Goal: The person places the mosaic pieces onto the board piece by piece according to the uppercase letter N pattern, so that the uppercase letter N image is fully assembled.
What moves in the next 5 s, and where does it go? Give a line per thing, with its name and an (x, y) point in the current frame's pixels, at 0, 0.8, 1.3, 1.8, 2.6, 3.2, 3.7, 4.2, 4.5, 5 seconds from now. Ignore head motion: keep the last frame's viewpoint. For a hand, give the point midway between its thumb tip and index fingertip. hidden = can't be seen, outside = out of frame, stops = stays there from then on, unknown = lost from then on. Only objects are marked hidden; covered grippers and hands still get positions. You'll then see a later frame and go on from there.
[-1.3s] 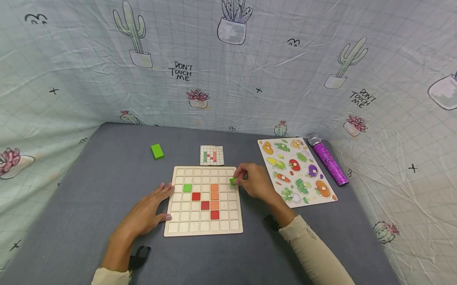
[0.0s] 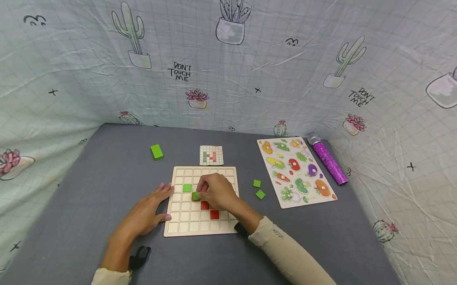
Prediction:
small green square tile: (196, 196) (186, 197) stops
small green square tile: (257, 183) (257, 183) (257, 183) (257, 183) (257, 183) (257, 183) (256, 183) (253, 185) (248, 185) (229, 190)
right hand: (196, 195) (185, 196) (186, 197) (189, 196) (222, 187) (247, 184) (254, 183) (250, 185) (244, 185) (228, 190)

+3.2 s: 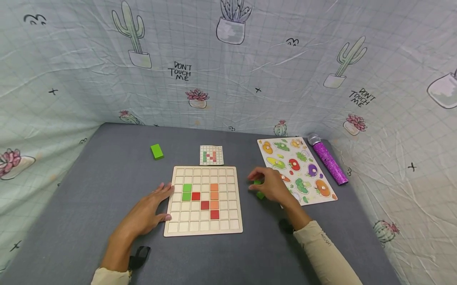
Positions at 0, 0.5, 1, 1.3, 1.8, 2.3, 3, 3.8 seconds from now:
small green square tile: (257, 183) (257, 183) (253, 185) (248, 185) (229, 190) (209, 198) (188, 203) (185, 206)
right hand: (247, 184) (254, 183) (250, 185) (244, 185) (229, 190) (209, 198) (190, 202) (186, 205)

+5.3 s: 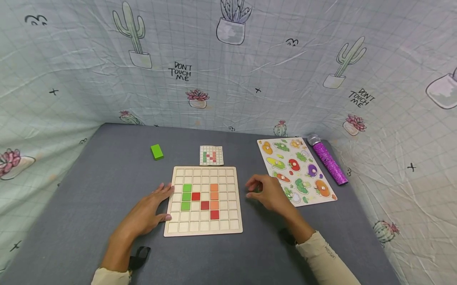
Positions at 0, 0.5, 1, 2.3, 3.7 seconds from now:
small green square tile: (260, 195) (260, 195) (258, 195) (229, 203) (187, 215)
right hand: (245, 192) (259, 193) (257, 196) (229, 203) (189, 214)

